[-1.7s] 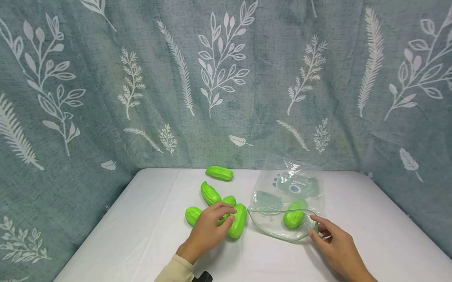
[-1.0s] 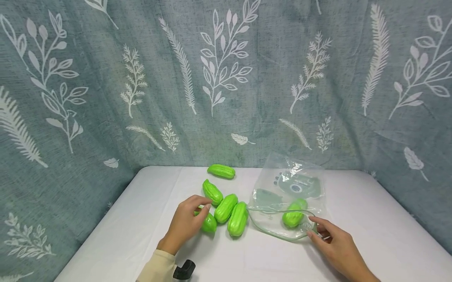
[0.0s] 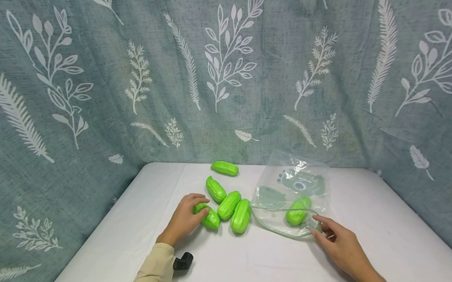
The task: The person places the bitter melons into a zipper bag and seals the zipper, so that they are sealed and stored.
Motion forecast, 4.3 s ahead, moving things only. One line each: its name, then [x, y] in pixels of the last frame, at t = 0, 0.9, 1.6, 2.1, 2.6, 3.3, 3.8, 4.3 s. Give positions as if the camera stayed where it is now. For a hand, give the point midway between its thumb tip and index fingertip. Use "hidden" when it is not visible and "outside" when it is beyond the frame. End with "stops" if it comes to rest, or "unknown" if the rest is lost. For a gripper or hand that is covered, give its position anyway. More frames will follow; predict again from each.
green bitter melon: [208, 217] [206, 217] [207, 209] [208, 205] [207, 205] [208, 198] stops

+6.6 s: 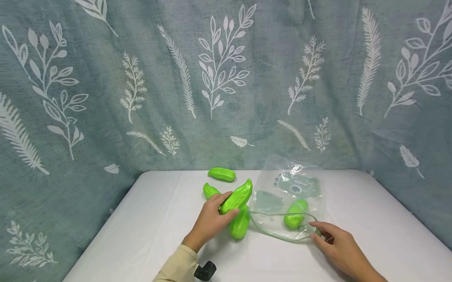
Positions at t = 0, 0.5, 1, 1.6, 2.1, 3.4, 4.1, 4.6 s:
green bitter melon: [237, 198] [244, 203] [247, 203] [252, 208] [256, 212] [263, 220] [265, 228] [265, 229]
left hand: [240, 198] [247, 202] [250, 199] [256, 204] [259, 211] [265, 220] [268, 227] [269, 226]

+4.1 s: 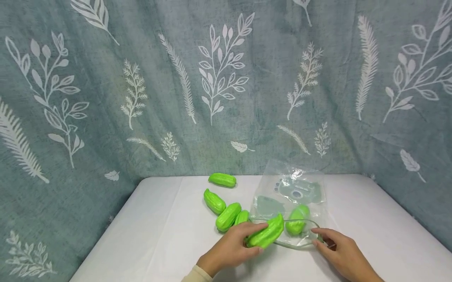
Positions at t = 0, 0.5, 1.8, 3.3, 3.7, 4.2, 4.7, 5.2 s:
green bitter melon: [266, 233] [267, 234] [269, 239] [276, 235] [277, 237] [277, 234] [277, 232] [276, 229]
left hand: [269, 232] [270, 232] [273, 238] [282, 234] [283, 236] [283, 241] [285, 250] [283, 244]

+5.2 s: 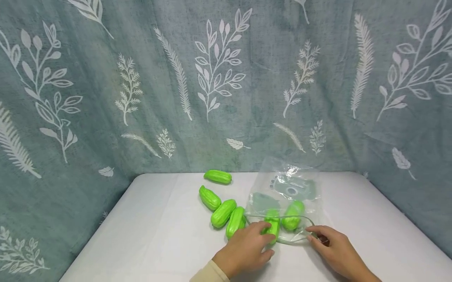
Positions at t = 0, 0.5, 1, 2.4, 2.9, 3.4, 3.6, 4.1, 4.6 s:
green bitter melon: [271, 226] [270, 223] [268, 222] [272, 215] [273, 213] [274, 211] stops
left hand: [278, 240] [277, 242] [278, 243] [279, 244] [282, 244] [285, 242] [284, 240] [283, 241] [265, 229]

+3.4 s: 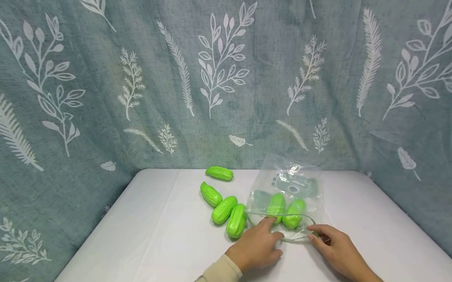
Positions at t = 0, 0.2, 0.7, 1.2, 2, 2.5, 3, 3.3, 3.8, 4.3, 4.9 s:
left hand: [286, 240] [285, 239] [284, 240] [266, 227] [240, 219] [240, 219] [243, 220] [243, 221] [243, 222] [242, 221] [238, 215]

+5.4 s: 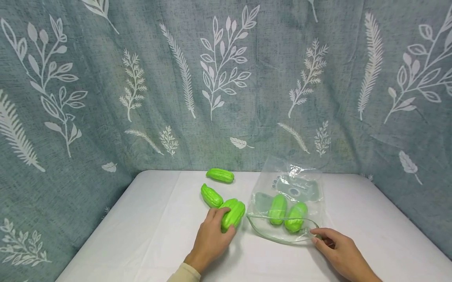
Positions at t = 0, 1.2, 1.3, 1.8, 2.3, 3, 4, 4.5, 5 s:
green bitter melon: [233, 216] [231, 209] [232, 208] [231, 206] [238, 210] [247, 213] [259, 224] [263, 229] [266, 231]
left hand: [236, 214] [234, 208] [234, 206] [233, 202] [241, 207] [246, 211] [258, 221] [261, 226] [265, 229]

